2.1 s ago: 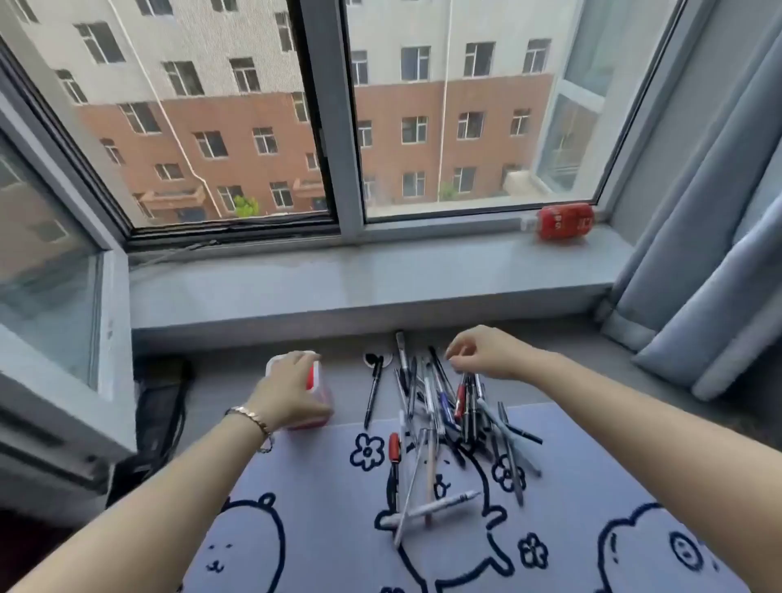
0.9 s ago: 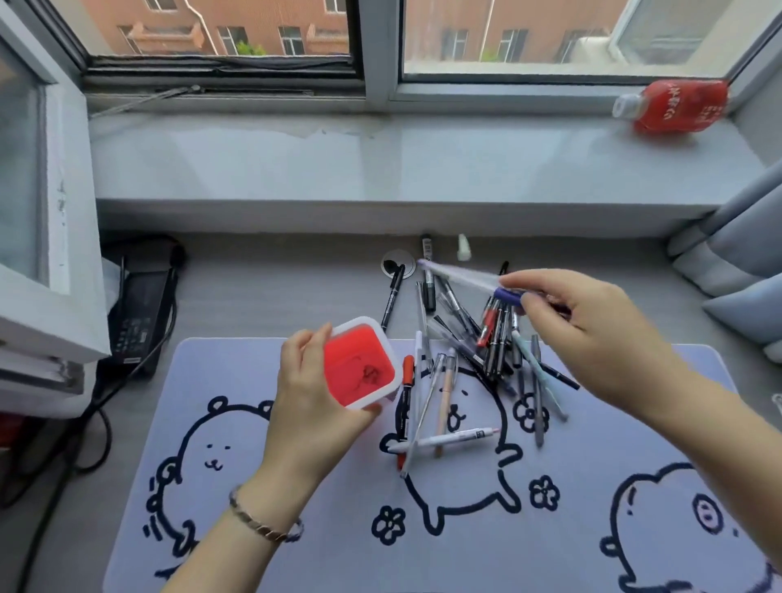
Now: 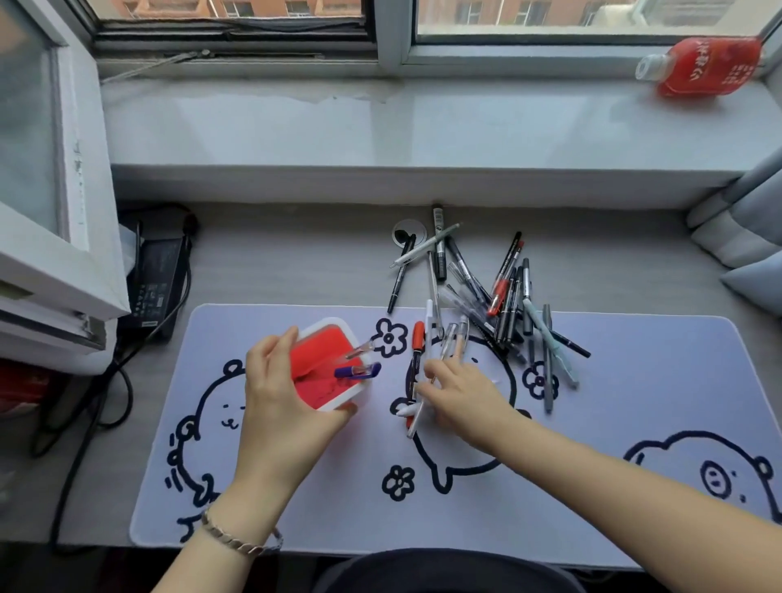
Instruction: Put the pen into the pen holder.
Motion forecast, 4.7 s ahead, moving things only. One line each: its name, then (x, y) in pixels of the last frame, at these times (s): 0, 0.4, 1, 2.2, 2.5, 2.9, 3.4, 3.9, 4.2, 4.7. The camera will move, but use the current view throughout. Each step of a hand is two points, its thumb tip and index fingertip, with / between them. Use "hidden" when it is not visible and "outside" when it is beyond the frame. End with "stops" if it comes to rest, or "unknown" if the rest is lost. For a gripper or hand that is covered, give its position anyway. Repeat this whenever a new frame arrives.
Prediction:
white pen holder with red interior: (326, 366) (349, 369) (356, 350) (356, 350) (356, 350) (356, 350) (356, 350) (356, 350) (356, 350) (362, 354)
clear pen with blue cap: (353, 372) (374, 376) (386, 365) (386, 365) (386, 365) (386, 365) (386, 365) (386, 365) (386, 365) (396, 369)
thick white marker: (415, 408) (540, 322) (535, 346) (367, 359) (367, 359) (367, 359) hidden hidden hidden (371, 359)
thin pen refill with yellowish tip: (428, 385) (546, 318) (506, 312) (292, 304) (279, 293) (330, 297) (418, 346) (416, 349) (406, 341) hidden
clear pen barrel: (448, 336) (448, 336) (448, 336) (448, 336) (450, 332) (452, 323) (458, 303) (435, 328) (413, 336) (379, 355)
left hand: (354, 399)/(301, 322) (371, 404)/(322, 323) (424, 366)/(369, 282) (298, 291)/(282, 293) (276, 262)/(281, 259) (330, 310)/(335, 274) (412, 365)/(433, 344) (415, 364)/(425, 329) (399, 368)/(400, 328) (392, 389)/(345, 309)
right hand: (455, 432)/(435, 409) (510, 321)/(507, 327) (496, 310)/(503, 296) (459, 309)/(459, 306) (435, 327)/(447, 318) (453, 344)/(445, 338) (477, 264)/(478, 259) (451, 299)/(450, 292) (429, 320)/(429, 301) (428, 311)/(433, 312)

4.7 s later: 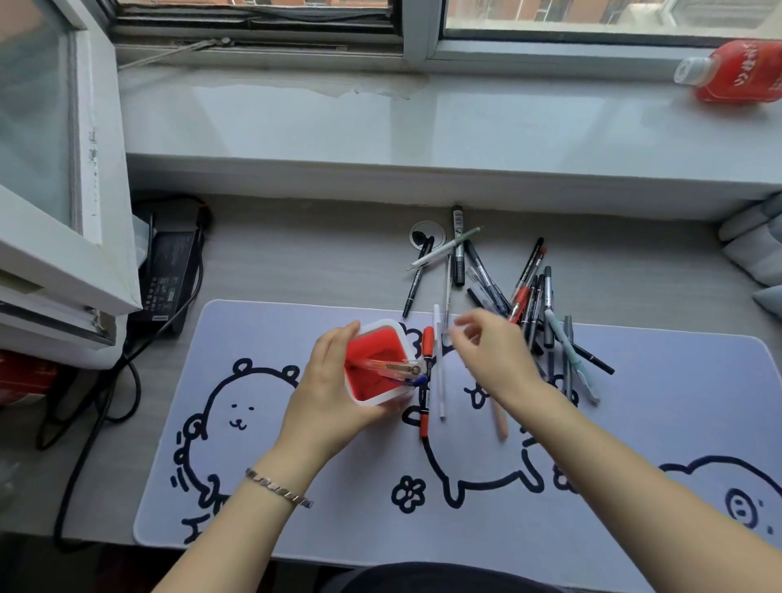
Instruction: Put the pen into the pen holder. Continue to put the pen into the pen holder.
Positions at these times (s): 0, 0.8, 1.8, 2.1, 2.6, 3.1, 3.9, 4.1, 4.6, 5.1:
white pen holder with red interior: (379, 363) (379, 365) (612, 287) (621, 280) (597, 267) (582, 288) (573, 334) (580, 342) (602, 308) (580, 304)
clear pen with blue cap: (413, 380) hidden (656, 304) (665, 304) (639, 290) (623, 309) (591, 376) (597, 390) (634, 348) (608, 347)
thick white marker: (389, 369) hidden (621, 294) (629, 292) (605, 278) (588, 297) (569, 359) (574, 365) (609, 325) (584, 322)
clear pen barrel: (397, 366) hidden (646, 278) (665, 276) (636, 261) (621, 282) (612, 316) (617, 315) (641, 291) (617, 278)
red-capped pen: (425, 381) (418, 340) (634, 306) (637, 305) (612, 289) (596, 312) (557, 365) (564, 371) (601, 326) (573, 325)
slim white pen: (439, 362) (420, 315) (599, 304) (605, 302) (581, 288) (567, 309) (535, 376) (541, 380) hidden hidden
white and green pen: (446, 247) (446, 247) (457, 240) (457, 234) (425, 156) hidden hidden hidden (573, 296) (593, 289)
slim black marker: (418, 278) (418, 278) (418, 278) (418, 278) (418, 278) (431, 245) (545, 291) (560, 307) (574, 277) (549, 269)
thin clear pen: (448, 287) (448, 287) (448, 287) (448, 287) (448, 287) (448, 287) (445, 284) (444, 284) (443, 282) (580, 266)
left hand: (408, 401)/(362, 315) (411, 399)/(363, 315) (443, 250)/(426, 224) (440, 241)/(437, 239) (389, 150)/(389, 138) (417, 261)/(411, 251) (537, 305)/(568, 246) (561, 317)/(589, 271) (442, 283)/(431, 273) (548, 292)/(574, 225)
right hand: (448, 319)/(452, 320) (398, 327)/(406, 312) (577, 355)/(621, 256) (591, 345)/(631, 259) (582, 336)/(611, 243) (553, 349)/(595, 256) (518, 407)/(583, 290) (532, 411)/(579, 297) (560, 360)/(625, 278) (534, 360)/(596, 271)

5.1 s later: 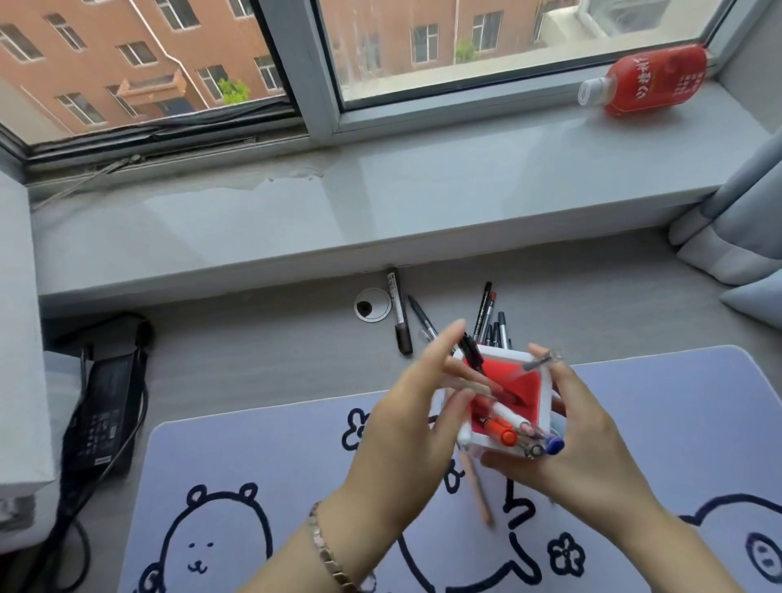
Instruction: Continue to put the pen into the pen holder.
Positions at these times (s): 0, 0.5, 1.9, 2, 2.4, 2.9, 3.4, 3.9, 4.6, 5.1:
white pen holder with red interior: (503, 400) (563, 387) (490, 530) (490, 535) (510, 521) (583, 474) (591, 433) (558, 460) (499, 505) (487, 509)
clear pen with blue cap: (547, 441) (615, 426) (517, 573) (520, 579) (552, 568) (640, 525) (635, 470) (597, 490) (546, 538) (521, 535)
thick white marker: (513, 419) (576, 402) (479, 558) (482, 563) (521, 551) hidden hidden hidden hidden hidden
clear pen barrel: (538, 362) (609, 358) (520, 487) (522, 492) (548, 479) (624, 432) (631, 391) (593, 413) (530, 445) hidden
red-capped pen: (499, 430) (566, 411) (454, 567) (457, 565) (470, 557) (552, 501) (556, 447) (521, 473) (453, 523) (443, 526)
white and green pen: (523, 366) (541, 357) hidden hidden hidden hidden hidden hidden hidden hidden
slim black marker: (472, 353) (537, 331) hidden hidden hidden hidden hidden hidden hidden hidden
thick black marker: (398, 312) (398, 312) (388, 518) (395, 527) (472, 473) (542, 423) (551, 382) (510, 399) (440, 427) (433, 448)
peach pen: (477, 489) (477, 489) (449, 570) (453, 572) (501, 519) (588, 465) (592, 414) (555, 437) hidden hidden
clear gel pen with gray grip: (423, 318) (423, 318) (423, 318) (423, 318) (423, 318) (423, 318) (427, 328) (388, 367) (437, 466) (308, 501)
left hand: (470, 387)/(472, 320) (379, 343)/(404, 333) (449, 495)/(379, 465) (458, 498)/(362, 451) (492, 512)/(499, 427) (518, 344)/(556, 324) (447, 350)/(434, 354) (377, 366)/(384, 368) (466, 484)/(474, 483) (216, 453)/(238, 413)
right hand: (476, 462)/(519, 351) (534, 447)/(580, 347) outside/(492, 472) outside/(497, 489) outside/(520, 461) (558, 545)/(609, 434) (565, 493)/(607, 385) (533, 522)/(570, 406) (481, 584)/(506, 440) (470, 576)/(496, 459)

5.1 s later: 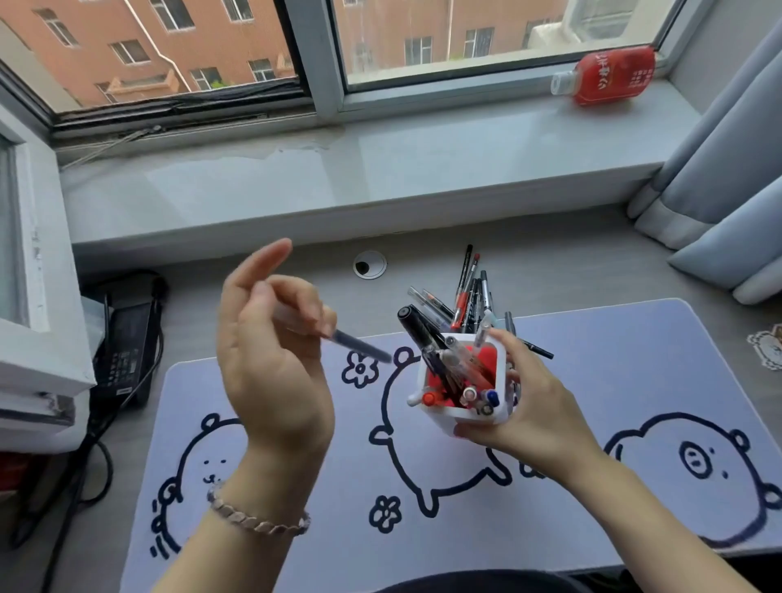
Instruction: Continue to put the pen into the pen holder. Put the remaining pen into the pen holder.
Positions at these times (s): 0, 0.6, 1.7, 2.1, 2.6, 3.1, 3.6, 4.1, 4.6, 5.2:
white pen holder with red interior: (464, 381) (444, 394) (378, 374) (379, 374) (378, 374) (379, 375) (377, 374) (386, 358) (387, 348) (382, 356)
clear pen with blue cap: (490, 397) (491, 384) (412, 369) (410, 368) (413, 375) (413, 375) (419, 374) (425, 373) (423, 361) (418, 365)
red-capped pen: (430, 396) (429, 405) (374, 395) (375, 394) (375, 394) (375, 395) (371, 398) (384, 386) (382, 373) (378, 376)
thick black marker: (423, 341) (417, 345) (357, 360) (359, 360) (357, 361) (357, 360) (353, 356) (366, 347) (370, 337) (361, 341)
clear gel pen with gray grip: (332, 334) (454, 362) hidden hidden hidden hidden hidden hidden hidden hidden
light blue pen: (514, 342) (514, 342) (571, 368) (446, 322) (449, 340) (389, 351) hidden hidden hidden hidden
slim black pen: (534, 348) (534, 348) (536, 318) (450, 303) (400, 325) hidden hidden hidden hidden hidden
solid gray pen: (516, 335) (516, 335) (516, 335) (516, 335) (516, 335) (516, 335) (516, 335) (521, 300) (542, 258) (381, 293)
clear gel pen with black cap: hidden hidden (509, 267) (509, 267) (509, 267) (509, 267) (509, 267) (509, 267) (514, 232) (438, 281)
left hand: (270, 287)/(292, 247) (441, 403)/(423, 321) (404, 403)/(361, 335) (403, 401)/(355, 330) (398, 402)/(356, 331) (404, 400)/(361, 335) (408, 402)/(364, 338) (407, 390)/(374, 327) (403, 385)/(388, 325) (411, 386)/(377, 326)
right hand: (451, 438)/(472, 339) (427, 448)/(447, 356) (553, 352)/(542, 352) (415, 332)/(417, 339) (479, 361)/(448, 354) (377, 303)/(368, 272) (373, 327)/(368, 301) (527, 313)/(527, 305) (543, 270)/(550, 272) (386, 303)/(410, 316)

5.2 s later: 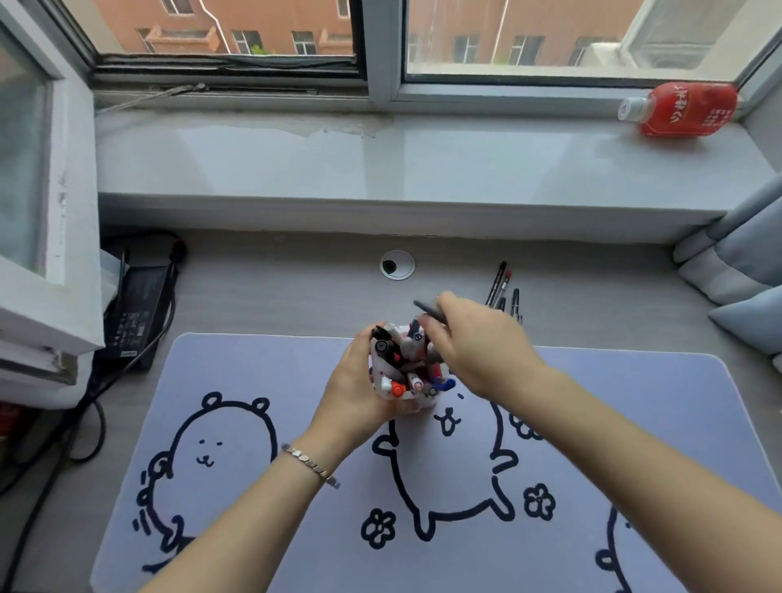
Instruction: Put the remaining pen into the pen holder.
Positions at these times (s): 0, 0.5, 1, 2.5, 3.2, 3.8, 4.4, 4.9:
white pen holder with red interior: (404, 368) (403, 366) (408, 371) (613, 381) (580, 393) (523, 412) (522, 422) (550, 439)
clear pen with blue cap: (441, 384) (441, 379) (446, 384) (646, 402) (613, 409) (542, 438) (566, 449) (557, 476)
red-capped pen: (397, 389) (395, 386) (404, 389) (596, 387) (567, 394) (512, 425) (530, 441) (538, 421)
thick black marker: (385, 348) (385, 347) (385, 350) (595, 347) (565, 354) (495, 378) hidden hidden
solid gray pen: (431, 312) (511, 315) (443, 357) hidden hidden hidden hidden hidden
clear gel pen with black cap: (502, 313) (410, 359) hidden hidden hidden hidden hidden hidden
bunch of dark pens: hidden hidden hidden (487, 361) (457, 329) (489, 412) (490, 405) hidden
left hand: (430, 404)/(404, 336) (429, 399)/(400, 337) (439, 409)/(413, 347) (450, 339)/(465, 325) (396, 344)/(409, 330) (444, 381)/(433, 390) (486, 387)/(491, 343) (599, 486)/(583, 386)
right hand: (420, 315)/(443, 333) (518, 250)/(506, 235) (456, 341)/(445, 319) (595, 428)/(630, 347) (570, 445)/(595, 357) (509, 463)/(535, 365) (509, 473)/(538, 379) (526, 482)/(538, 387)

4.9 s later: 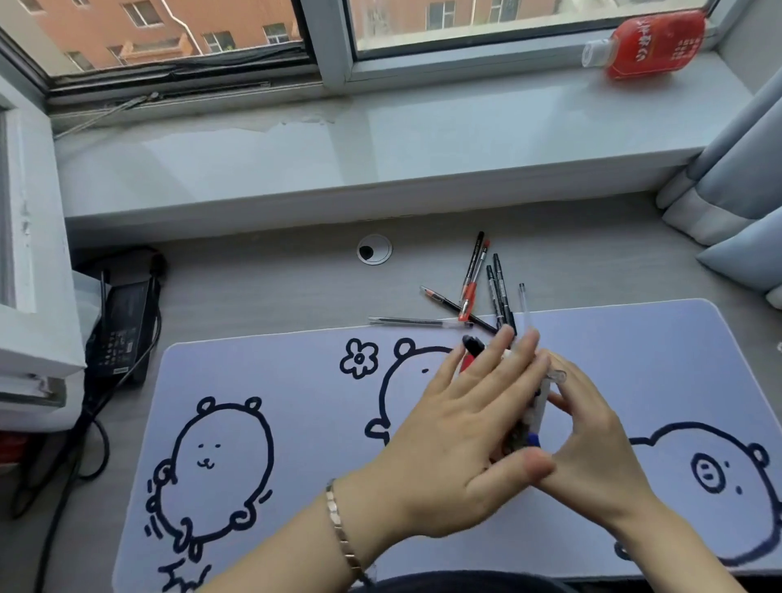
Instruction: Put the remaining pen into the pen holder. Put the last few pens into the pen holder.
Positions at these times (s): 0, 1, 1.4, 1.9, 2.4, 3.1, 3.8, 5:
white pen holder with red interior: (523, 403) (551, 338) (536, 364) (488, 391) (481, 411) (429, 406) (387, 352) (397, 371)
clear pen with blue cap: (532, 439) (581, 343) (563, 367) (510, 395) (509, 444) (456, 440) (418, 355) (381, 342)
red-capped pen: (513, 387) (526, 345) (508, 371) (460, 402) (453, 431) (392, 430) (371, 372) hidden
thick black marker: hidden (533, 300) (514, 324) (461, 355) (452, 377) hidden hidden hidden
black pencil: (458, 309) (473, 319) (422, 322) (392, 350) (419, 400) hidden hidden hidden
clear pen with gray tip: (418, 322) hidden hidden (390, 390) (425, 406) hidden hidden hidden
transparent gel pen: (524, 306) (524, 306) (524, 306) (524, 306) (524, 306) (524, 306) (522, 276) (429, 306)
black fineliner pen: (503, 291) (503, 291) (503, 291) (503, 291) (503, 291) (503, 291) (503, 291) (424, 348)
left hand: (553, 444)/(544, 347) (436, 299)/(451, 297) (388, 334)/(395, 333) (352, 382)/(375, 387) (428, 384)/(420, 371) (450, 457)/(445, 338) (412, 386)/(390, 301) (399, 328)/(403, 323)
right hand: (501, 448)/(509, 353) (535, 386)/(568, 308) (525, 413)/(552, 328) (482, 446)/(500, 349) (468, 472)/(497, 371) (429, 452)/(441, 344) (524, 295)/(530, 296) (431, 330)/(438, 345)

